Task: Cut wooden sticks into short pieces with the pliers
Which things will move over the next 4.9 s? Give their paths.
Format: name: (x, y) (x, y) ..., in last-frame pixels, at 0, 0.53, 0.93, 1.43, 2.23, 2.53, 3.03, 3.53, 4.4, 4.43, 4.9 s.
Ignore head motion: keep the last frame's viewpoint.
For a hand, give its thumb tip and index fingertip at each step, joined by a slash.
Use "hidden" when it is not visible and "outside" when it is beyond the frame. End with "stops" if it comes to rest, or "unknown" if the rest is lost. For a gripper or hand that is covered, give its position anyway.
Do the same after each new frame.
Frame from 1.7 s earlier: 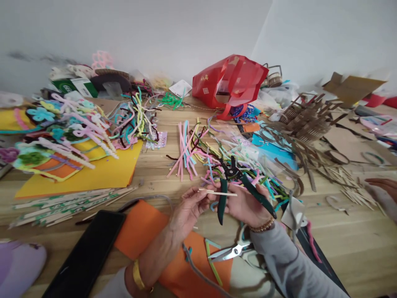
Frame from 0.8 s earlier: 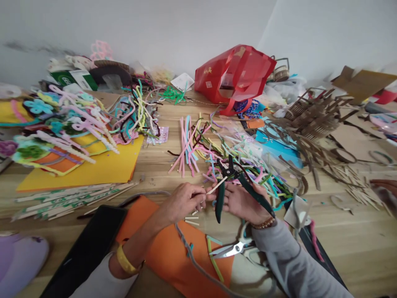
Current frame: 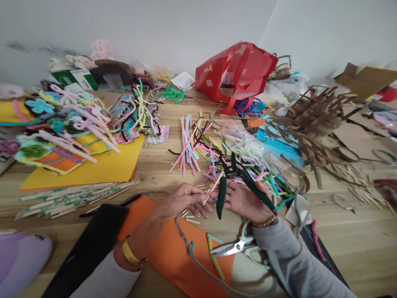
dark green-handled pliers: (235, 175) (235, 174) (234, 175) (235, 175) (235, 175) (235, 175) (235, 175) (241, 175) (228, 223) stops
thin wooden stick: (213, 188) (213, 188) (213, 188) (213, 188) (214, 188) (214, 188) (213, 188) (208, 180) (212, 202) stops
right hand: (256, 181)/(223, 183) (256, 181)/(223, 183) (256, 181)/(223, 184) (256, 182)/(223, 184) (257, 182)/(224, 184) (256, 182)/(224, 184) (255, 182)/(224, 185) (260, 184)/(223, 181) (230, 239)/(219, 217) (230, 239)/(218, 217) (234, 239)/(220, 213)

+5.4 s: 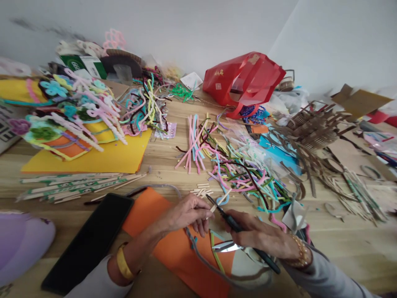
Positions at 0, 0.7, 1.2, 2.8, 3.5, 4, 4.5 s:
dark green-handled pliers: (231, 222) (228, 214) (228, 207) (236, 198) (248, 180) (249, 180) (249, 176)
thin wooden stick: (220, 202) (221, 194) hidden hidden hidden (216, 181) (219, 193)
left hand: (219, 214)/(208, 230) (210, 204)/(212, 208) (208, 200)/(215, 199) (201, 189)/(199, 198) (219, 188)/(221, 188) (210, 189)/(215, 189) (218, 197)/(213, 206)
right hand: (234, 239)/(221, 223) (222, 221)/(226, 229) (222, 213)/(221, 217) (244, 214)/(232, 209) (255, 195)/(240, 184) (255, 194)/(243, 183) (255, 195)/(239, 187)

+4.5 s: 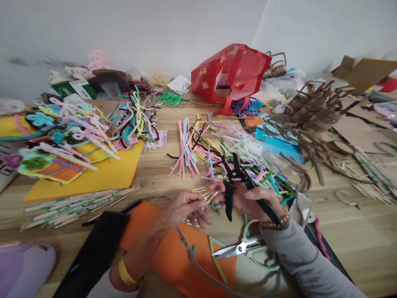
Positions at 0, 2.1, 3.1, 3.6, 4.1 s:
dark green-handled pliers: (238, 178) (233, 214) (233, 215) (233, 215) (240, 217)
thin wooden stick: (211, 199) (210, 205) (211, 208) (214, 206) (224, 206)
left hand: (209, 204)/(206, 212) (214, 205)/(216, 216) (218, 210)/(215, 226) (220, 210)/(214, 227) (228, 209)/(223, 226)
right hand: (245, 197)/(229, 191) (234, 237)/(222, 223) unknown

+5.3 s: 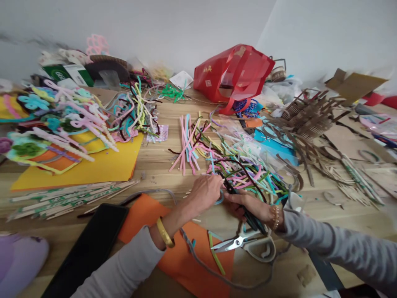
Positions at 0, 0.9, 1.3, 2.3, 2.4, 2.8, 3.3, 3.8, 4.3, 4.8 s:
dark green-handled pliers: (241, 203) (233, 183) stops
thin wooden stick: (123, 190) (123, 190) (123, 190) (123, 190) (123, 190) (128, 187) (149, 181) (197, 180) (200, 175) (203, 182)
left hand: (222, 184)/(220, 191) (195, 190)/(195, 199) (194, 195)/(196, 193) (179, 194)/(186, 189) (162, 188)/(166, 188) (126, 187)/(124, 192) (146, 184)/(148, 185) (192, 180)/(194, 185) (198, 181)/(197, 185) (197, 177)/(199, 181)
right hand: (222, 196)/(231, 202) (231, 190)/(225, 192) (233, 188)/(225, 191) (233, 190)/(228, 195) (232, 190)/(230, 196) (232, 190)/(231, 196) (234, 190)/(228, 193) stops

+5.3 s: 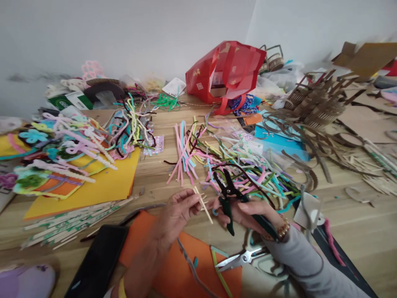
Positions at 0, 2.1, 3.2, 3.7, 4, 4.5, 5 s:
dark green-handled pliers: (231, 196) (235, 206) (230, 207) (234, 205) (236, 213) (236, 217) (235, 222)
thin wooden stick: (204, 205) (206, 199) (205, 202) (205, 204) (205, 207) (207, 209) (218, 216)
short wooden stick piece: (200, 197) (206, 211) (208, 213) (205, 214) (203, 217) (205, 219) (214, 226)
left hand: (202, 198)/(198, 199) (211, 210)/(213, 217) (214, 212)/(216, 223) (212, 215)/(211, 226) (208, 218)/(208, 232) (212, 223)/(209, 237) (223, 230)/(220, 245)
right hand: (242, 208)/(222, 209) (240, 228)/(223, 213) (237, 231)/(214, 212) (236, 223)/(216, 207) (234, 235)/(217, 207) (233, 240)/(220, 221) (236, 253)/(221, 236)

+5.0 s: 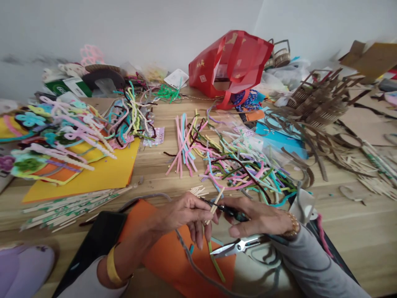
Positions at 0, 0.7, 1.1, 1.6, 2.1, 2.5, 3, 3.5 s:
dark green-handled pliers: (232, 212) (229, 212) (226, 214) (224, 216) (221, 210) (217, 212) (215, 221) (216, 220)
thin wooden stick: (216, 204) (216, 204) (212, 203) (207, 203) (207, 199) (206, 195) hidden hidden
short wooden stick piece: (211, 214) (211, 214) (207, 213) (202, 212) hidden hidden hidden hidden
left hand: (220, 218)/(216, 232) (221, 217)/(214, 237) (216, 216)/(209, 236) (208, 218)/(201, 233) (206, 213)/(199, 225) (200, 209)/(202, 218) (190, 226)/(204, 216) (192, 223)/(205, 215)
right hand: (231, 240)/(217, 224) (230, 238)/(219, 225) (221, 236)/(212, 220) (217, 235)/(206, 217) (216, 228)/(212, 219) (209, 226)/(212, 224) (209, 236)/(217, 240) (206, 226)/(212, 236)

